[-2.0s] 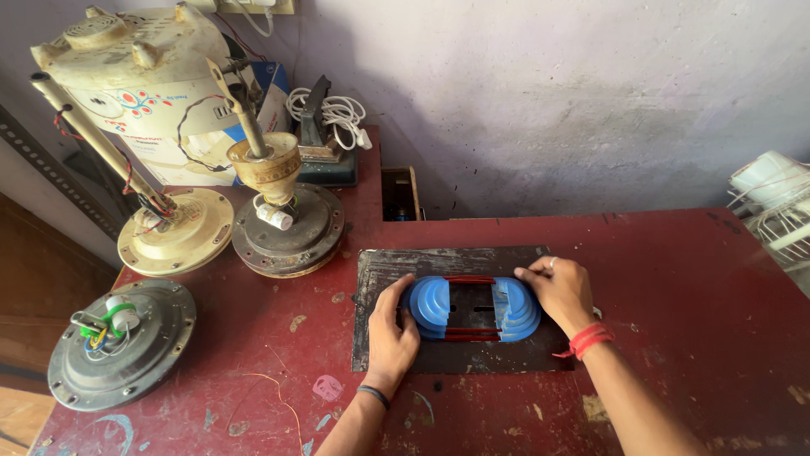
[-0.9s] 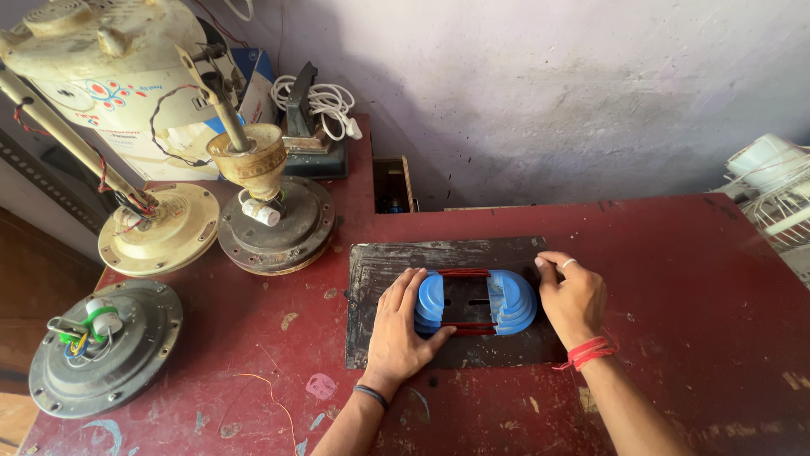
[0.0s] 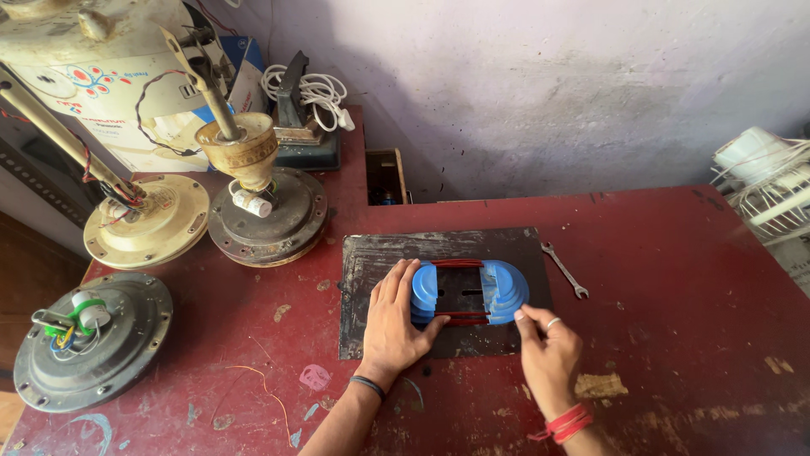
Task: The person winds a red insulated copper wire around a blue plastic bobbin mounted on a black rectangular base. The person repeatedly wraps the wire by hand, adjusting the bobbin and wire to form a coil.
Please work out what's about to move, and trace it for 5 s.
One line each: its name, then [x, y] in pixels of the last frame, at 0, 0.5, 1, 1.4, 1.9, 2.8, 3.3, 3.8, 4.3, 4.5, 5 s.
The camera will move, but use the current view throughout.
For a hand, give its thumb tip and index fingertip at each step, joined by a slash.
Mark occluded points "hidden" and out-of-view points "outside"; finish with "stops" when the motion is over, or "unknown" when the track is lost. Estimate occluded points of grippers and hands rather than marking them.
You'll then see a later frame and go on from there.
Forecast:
red insulated copper wire: [461, 315] [457, 318] [458, 317] [440, 344] [457, 320] [458, 264] [458, 264] [457, 263] stops
left hand: [445, 319]/[414, 259] [457, 334]/[404, 259] [444, 323]/[406, 262] [421, 322]/[407, 270] [393, 308]/[398, 265] [392, 287]/[392, 267] [391, 287]/[399, 274] [438, 319]/[412, 257] [450, 316]/[412, 260] [450, 316]/[414, 256] [444, 313]/[422, 280]
right hand: [521, 313]/[522, 308] [449, 345]/[456, 328] [420, 354]/[421, 335] [446, 367]/[438, 368] [464, 352]/[447, 362] [460, 225]/[473, 223] [490, 255]/[492, 253] [521, 267]/[520, 266] stops

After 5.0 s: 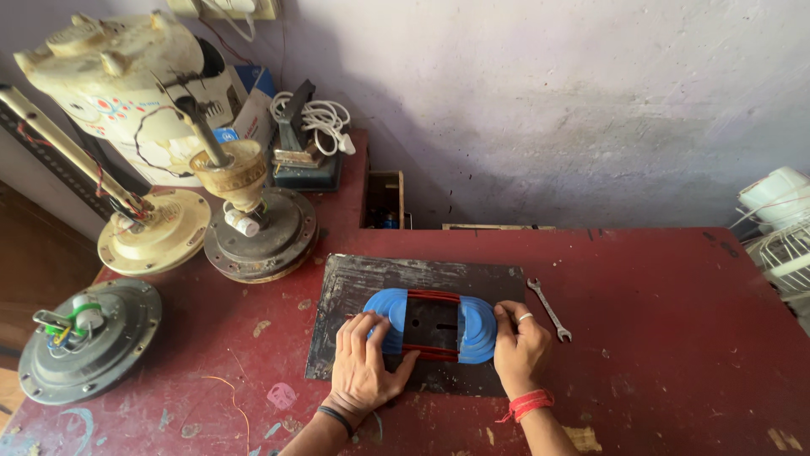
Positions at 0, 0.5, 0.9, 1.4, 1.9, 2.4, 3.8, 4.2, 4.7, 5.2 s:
left hand: [414, 352]/[389, 318] [407, 363]/[378, 301] [399, 358]/[375, 296] [396, 338]/[387, 277] [411, 297]/[408, 297] [430, 307]/[423, 299] [413, 304]/[413, 308] [414, 302]/[415, 301] [441, 370]/[438, 348] [418, 349]/[421, 344]
right hand: [500, 306]/[500, 306] [505, 313]/[505, 316] [507, 313]/[505, 314] [509, 317]/[507, 319] [500, 316]/[500, 316] [502, 310]/[500, 311] [497, 305]/[497, 306] [500, 307]/[500, 306] [501, 306]/[500, 305] [500, 319]/[497, 322]

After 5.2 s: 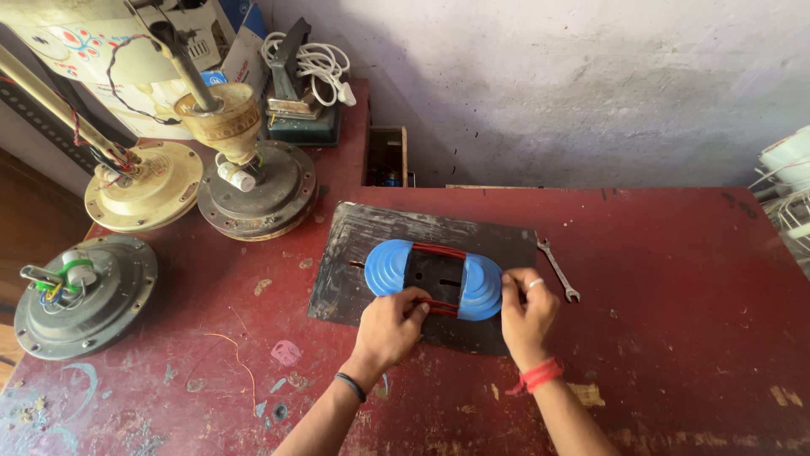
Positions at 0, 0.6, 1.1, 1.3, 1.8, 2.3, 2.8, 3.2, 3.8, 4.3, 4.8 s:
blue stepped bobbin on black base: [432, 277] [433, 276] [430, 278] [432, 279] [430, 281] [422, 282] [428, 281] [428, 281] [399, 269] [432, 281] [432, 275]
left hand: [424, 304]/[427, 299] [484, 336]/[497, 311] [492, 342]/[496, 313] [496, 345]/[492, 324] [492, 367]/[490, 336] [462, 331]/[464, 323] [482, 337]/[457, 343] [473, 308]/[453, 340] [466, 330]/[466, 319] [477, 316]/[462, 325] [456, 326]/[446, 335]
right hand: [508, 275]/[505, 277] [507, 294]/[503, 295] [498, 339]/[498, 324] [498, 355]/[500, 340] [449, 362]/[450, 371] [443, 283]/[444, 280] [487, 259]/[494, 252] [491, 267]/[498, 263] [431, 317]/[433, 310] [473, 272]/[481, 278] [475, 335]/[474, 340]

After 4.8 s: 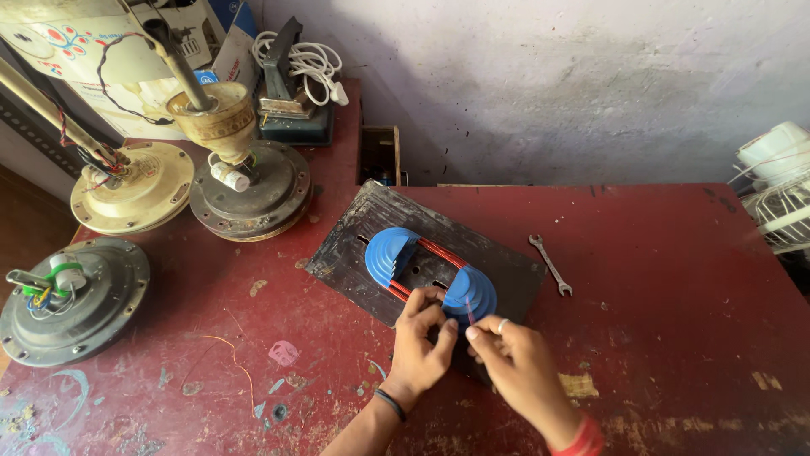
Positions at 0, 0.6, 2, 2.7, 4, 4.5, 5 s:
blue stepped bobbin on black base: [427, 272] [434, 285] [402, 270] [402, 277] [398, 278] stops
red insulated copper wire: [440, 253] [441, 263] [418, 262] [415, 269] [410, 268] stops
left hand: [451, 322]/[442, 331] [423, 273]/[420, 265] [432, 278]/[441, 288] [429, 286]/[442, 292] [426, 285]/[438, 293] stops
right hand: [470, 330]/[469, 336] [491, 269]/[498, 262] [444, 272]/[438, 259] [445, 286]/[442, 269] [442, 282]/[446, 270] stops

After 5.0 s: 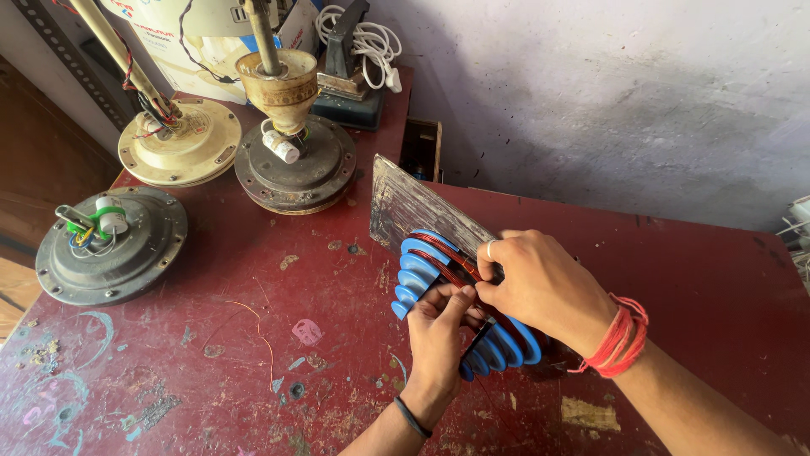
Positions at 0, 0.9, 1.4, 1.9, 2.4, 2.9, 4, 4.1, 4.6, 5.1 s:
left hand: [467, 290]/[474, 298] [466, 290]/[473, 297] [464, 290]/[473, 295] [464, 290]/[473, 296] [465, 290]/[474, 296] [466, 291]/[473, 297] [463, 279]/[470, 298] [464, 275]/[472, 292] [464, 274]/[471, 275] [466, 274]/[474, 279]

